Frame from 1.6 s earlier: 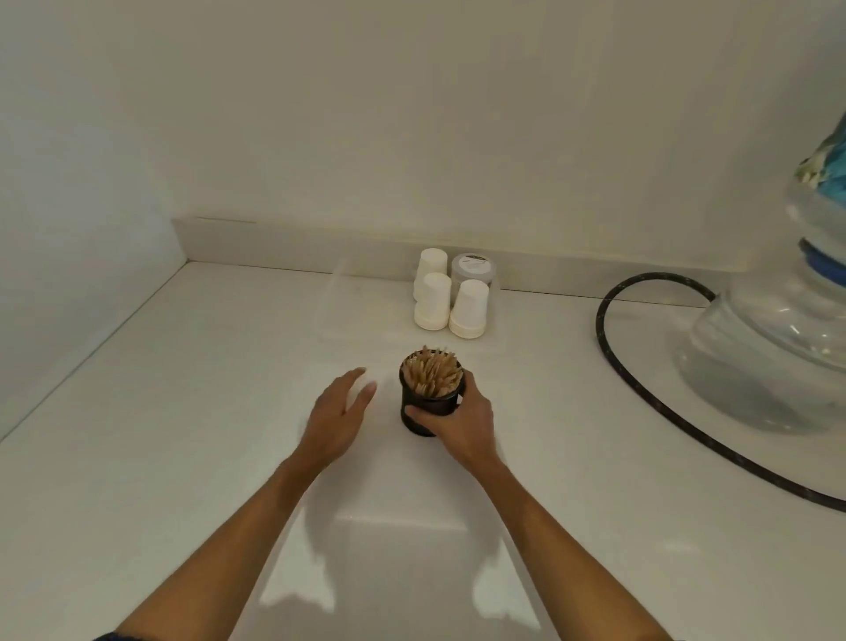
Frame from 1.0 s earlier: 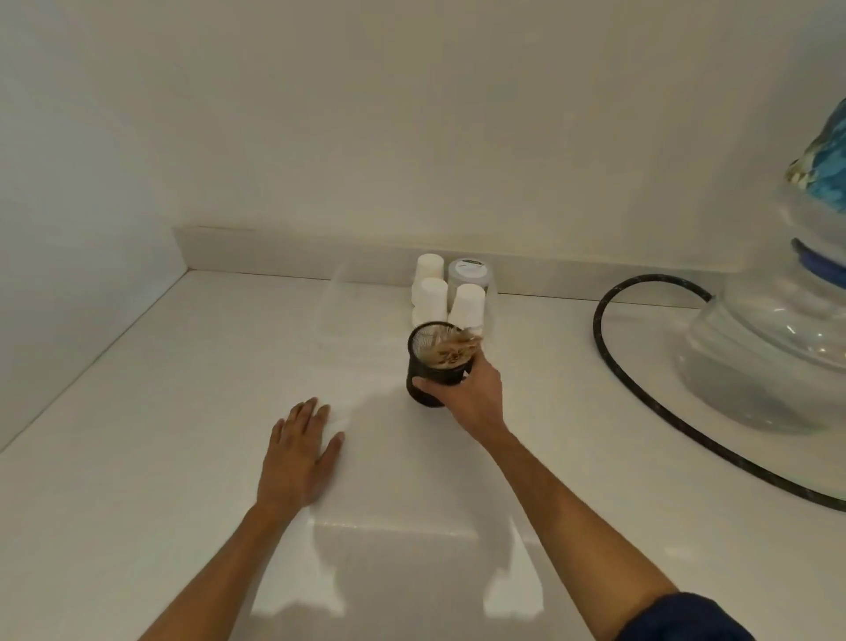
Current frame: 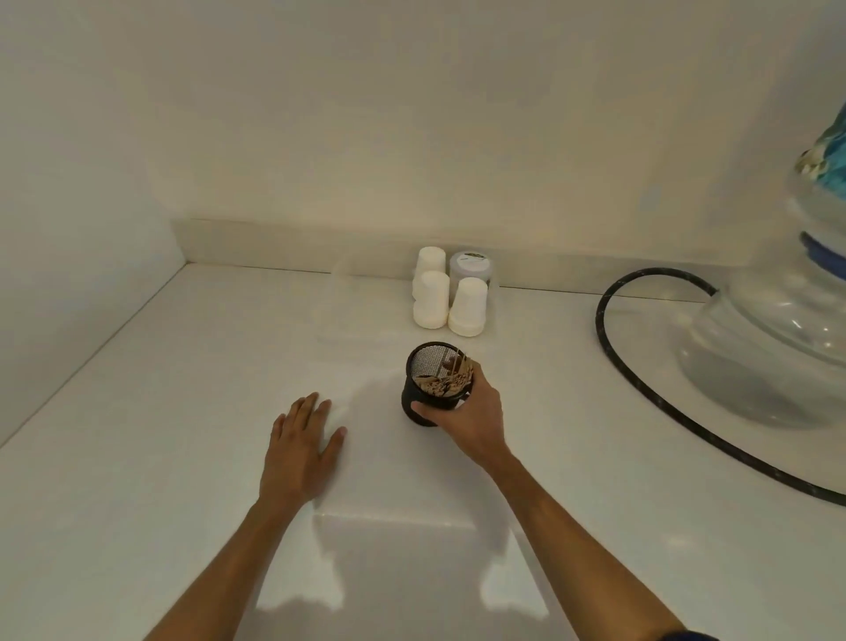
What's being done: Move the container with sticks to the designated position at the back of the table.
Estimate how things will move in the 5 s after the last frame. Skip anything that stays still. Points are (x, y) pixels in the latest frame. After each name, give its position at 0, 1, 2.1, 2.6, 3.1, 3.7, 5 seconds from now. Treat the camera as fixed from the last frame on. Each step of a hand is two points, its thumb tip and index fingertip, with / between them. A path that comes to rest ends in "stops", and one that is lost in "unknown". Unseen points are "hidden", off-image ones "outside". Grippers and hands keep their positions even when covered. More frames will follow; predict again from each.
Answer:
black mesh cup with wooden sticks: (436, 382) (453, 345) (404, 396) (406, 390) (410, 386) (416, 387) (413, 397)
left hand: (340, 429)/(325, 408) (339, 429)/(325, 405) (415, 431)/(398, 367) (414, 425)/(394, 363) (419, 419)/(395, 361) (425, 428)/(399, 363) (429, 419)/(403, 374)
right hand: (411, 407)/(449, 362) (423, 374)/(464, 332) (392, 426)/(398, 373) (387, 411)/(412, 396) (377, 399)/(412, 387) (391, 377)/(398, 408) (377, 424)/(407, 386)

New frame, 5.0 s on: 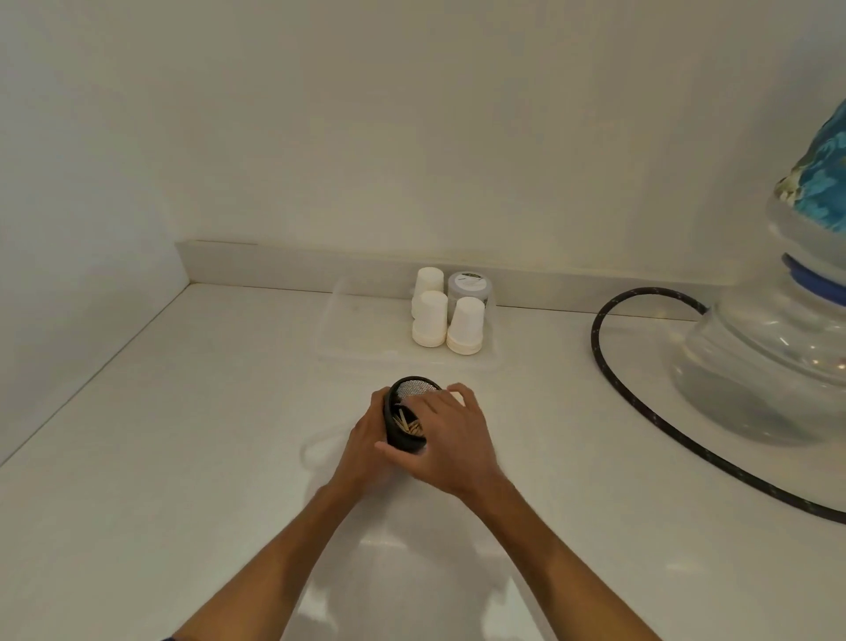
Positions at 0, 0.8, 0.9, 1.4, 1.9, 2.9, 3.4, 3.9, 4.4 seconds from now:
black mesh cup with wooden sticks: (412, 414) (419, 414) (419, 415) (418, 413) (425, 417) (408, 403) (418, 403) stops
left hand: (428, 436)/(402, 391) (423, 438)/(410, 392) (425, 441)/(406, 389) (427, 430)/(402, 384) (436, 451)/(410, 393) (419, 438)/(403, 375) (430, 438)/(412, 369) stops
right hand: (377, 440)/(406, 403) (392, 431)/(420, 448) (394, 431)/(408, 431) (390, 434)/(414, 385) (397, 440)/(441, 400) (388, 436)/(424, 359) (393, 408)/(413, 395) (419, 389)/(413, 393) (412, 392)/(410, 390)

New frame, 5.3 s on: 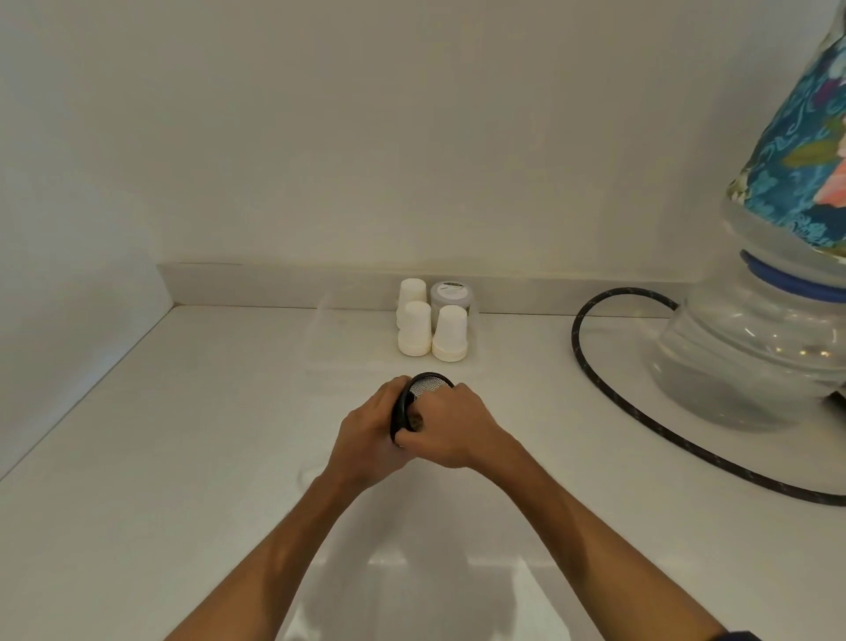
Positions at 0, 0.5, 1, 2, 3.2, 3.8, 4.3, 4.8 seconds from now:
black mesh cup with wooden sticks: (416, 407) (416, 406) (414, 408) (409, 416) (416, 421) (424, 422) stops
left hand: (422, 440)/(409, 378) (421, 443)/(410, 378) (423, 442)/(406, 377) (415, 449)/(388, 391) (418, 450)/(395, 392) (423, 452)/(402, 395) (435, 470)/(405, 402) (424, 459)/(408, 404)
right hand: (399, 427)/(422, 438) (389, 421)/(420, 439) (398, 429)/(415, 412) (425, 411)/(448, 383) (395, 450)/(426, 409) (396, 454)/(445, 389) (414, 456)/(448, 394) (396, 456)/(443, 400)

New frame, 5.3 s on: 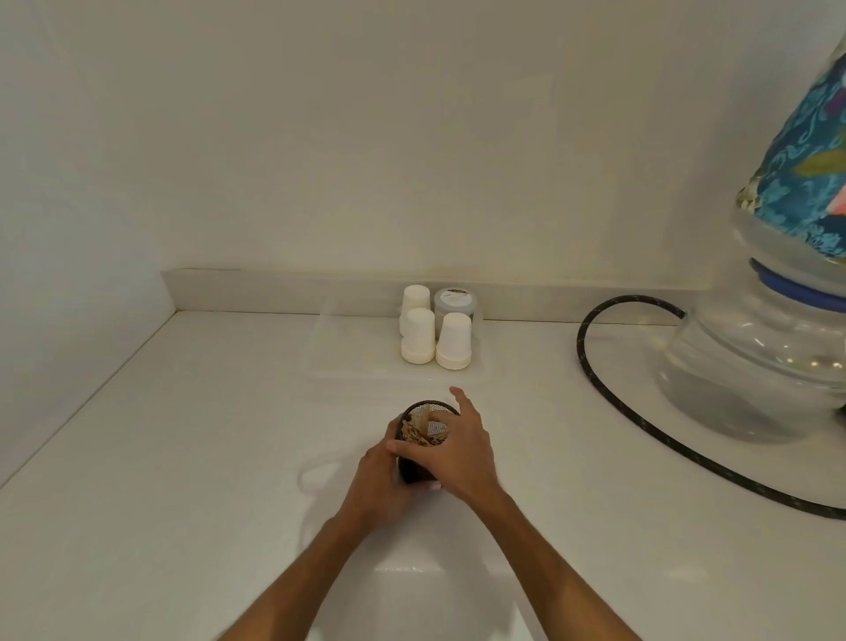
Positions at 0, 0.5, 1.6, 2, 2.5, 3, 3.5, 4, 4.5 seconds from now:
black mesh cup with wooden sticks: (424, 440) (423, 440) (421, 440) (426, 438) (424, 435) (423, 438) (386, 356) (361, 325) (357, 311)
left hand: (445, 483)/(419, 416) (439, 477)/(420, 413) (438, 471)/(419, 410) (439, 468)/(419, 410) (434, 473)/(409, 407) (422, 490)/(396, 418) (314, 437)/(299, 413) (302, 399)/(288, 388) (290, 381)/(279, 383)
right hand: (388, 441)/(429, 400) (393, 454)/(408, 422) (402, 445)/(406, 445) (413, 453)/(417, 450) (418, 464)/(462, 408) (393, 460)/(431, 418) (359, 373)/(401, 337) (338, 330)/(375, 310) (337, 319)/(371, 298)

